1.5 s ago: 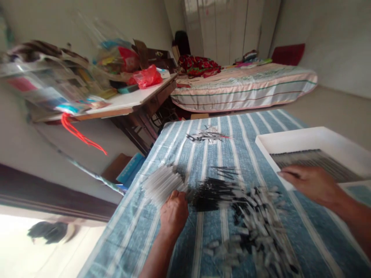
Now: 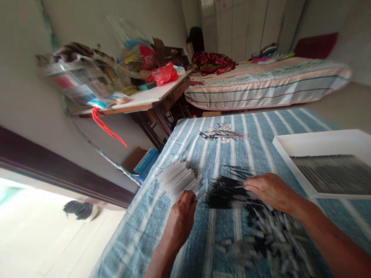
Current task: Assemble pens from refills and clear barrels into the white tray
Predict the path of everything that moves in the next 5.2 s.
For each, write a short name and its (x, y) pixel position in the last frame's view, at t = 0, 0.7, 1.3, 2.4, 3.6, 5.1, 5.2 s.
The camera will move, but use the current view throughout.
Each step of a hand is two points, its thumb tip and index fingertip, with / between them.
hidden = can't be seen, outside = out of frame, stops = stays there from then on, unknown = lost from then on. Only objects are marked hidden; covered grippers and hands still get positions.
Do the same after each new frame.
clear pen barrel: (195, 196) (222, 206) (222, 189) (225, 196) (227, 198) (233, 203) (233, 204)
black pen refill: (235, 187) (234, 202) hidden hidden hidden hidden hidden
left hand: (196, 201)/(198, 204) (220, 211)/(224, 208) (223, 194)/(225, 178) (225, 200)/(228, 190) (226, 201)/(231, 198) (234, 210)/(235, 207) (234, 210)/(235, 207)
right hand: (247, 186)/(253, 196) (237, 200)/(233, 201) (251, 218)/(251, 224) (236, 189)/(236, 188) (231, 191)/(231, 191) (233, 197)/(246, 208) (232, 198)/(244, 208)

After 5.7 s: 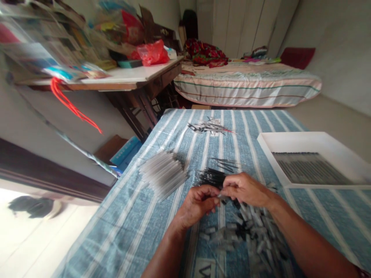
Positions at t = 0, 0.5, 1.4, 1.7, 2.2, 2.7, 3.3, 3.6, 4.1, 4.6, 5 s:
clear pen barrel: (220, 196) (221, 194) (220, 195) (219, 196) (221, 197) (220, 195) (200, 188) (202, 189) (204, 191) (209, 194) (210, 194)
left hand: (222, 202)/(222, 200) (222, 202)/(222, 201) (219, 202)/(218, 204) (217, 204)/(215, 203) (220, 206)/(218, 212) (220, 205)/(216, 210) (205, 183)/(202, 191) (204, 182)/(203, 189) (204, 182)/(204, 188) (207, 183)/(207, 189) (208, 183)/(209, 189)
right hand: (220, 191)/(231, 199) (221, 187)/(232, 196) (222, 187)/(230, 195) (221, 187)/(229, 196) (221, 185)/(230, 195) (224, 187)/(236, 200) (240, 219)/(242, 222) (238, 215)/(240, 219) (230, 213)/(231, 219) (226, 215)/(228, 218) (224, 208)/(225, 211)

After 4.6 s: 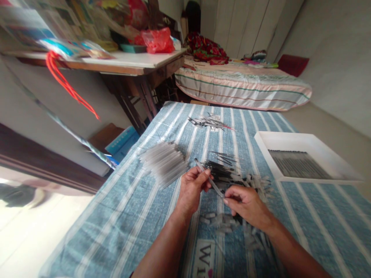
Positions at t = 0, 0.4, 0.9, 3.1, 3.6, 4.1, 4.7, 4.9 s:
right hand: (226, 201)/(228, 204) (224, 194)/(225, 198) (222, 197)/(219, 193) (270, 159)/(272, 159) (275, 158)/(272, 162) (272, 157)/(271, 162) (274, 162)/(272, 167) (245, 183)/(244, 189)

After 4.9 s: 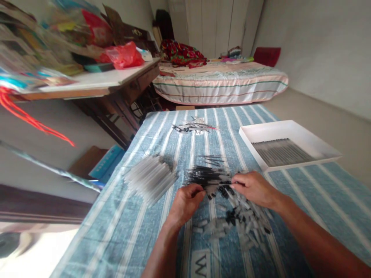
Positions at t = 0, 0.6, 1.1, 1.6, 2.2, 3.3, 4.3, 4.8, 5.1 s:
clear pen barrel: hidden hidden hidden (177, 186) (186, 187) (196, 185) (202, 191) (203, 193) (205, 195)
black pen refill: hidden hidden (199, 197) (215, 175) (212, 177) hidden hidden hidden hidden
left hand: (204, 193)/(205, 198) (168, 186)/(171, 186) (172, 191)/(175, 194) (183, 184)/(185, 186) (189, 188)/(192, 189) (197, 191)/(196, 191) (204, 195)/(203, 199) (204, 197)/(204, 200) (203, 200)/(205, 202)
right hand: (232, 184)/(234, 190) (219, 194)/(217, 198) (217, 196)/(217, 199) (231, 175)/(231, 178) (235, 174)/(233, 177) (214, 199)/(216, 202) (210, 188)/(213, 185) (209, 191)/(212, 188) (208, 194)/(215, 193)

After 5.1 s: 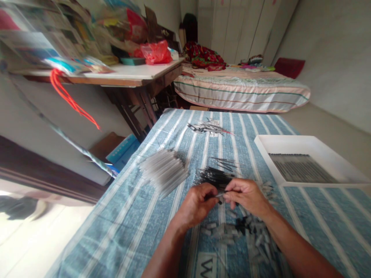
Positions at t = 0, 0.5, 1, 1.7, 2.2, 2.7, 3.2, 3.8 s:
clear pen barrel: (219, 195) (219, 196) (219, 196) (220, 197) (220, 193) (219, 189) (205, 179) (203, 186)
left hand: (216, 200)/(217, 202) (216, 201)/(217, 204) (216, 202)/(218, 204) (217, 202)/(219, 203) (217, 198)/(220, 202) (214, 195)/(214, 197) (210, 182)/(204, 187) (206, 177)/(204, 179)
right hand: (223, 195)/(228, 196) (224, 196)/(227, 197) (223, 193)/(231, 203) (224, 192)/(233, 205) (225, 187)/(234, 200) (225, 183)/(234, 196) (235, 212)/(238, 213) (226, 215)/(227, 220)

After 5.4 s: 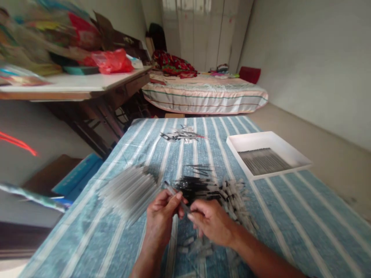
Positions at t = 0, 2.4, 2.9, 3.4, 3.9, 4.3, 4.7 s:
clear pen barrel: hidden hidden hidden hidden (157, 189) (165, 201) (173, 202)
black pen refill: hidden hidden hidden hidden (189, 205) (198, 190) (197, 190)
left hand: (183, 195)/(181, 201) (152, 192)/(153, 193) (155, 204)/(159, 202) (155, 205)/(158, 206) (162, 198)/(164, 199) (168, 202)/(171, 202) (174, 205)/(178, 203)

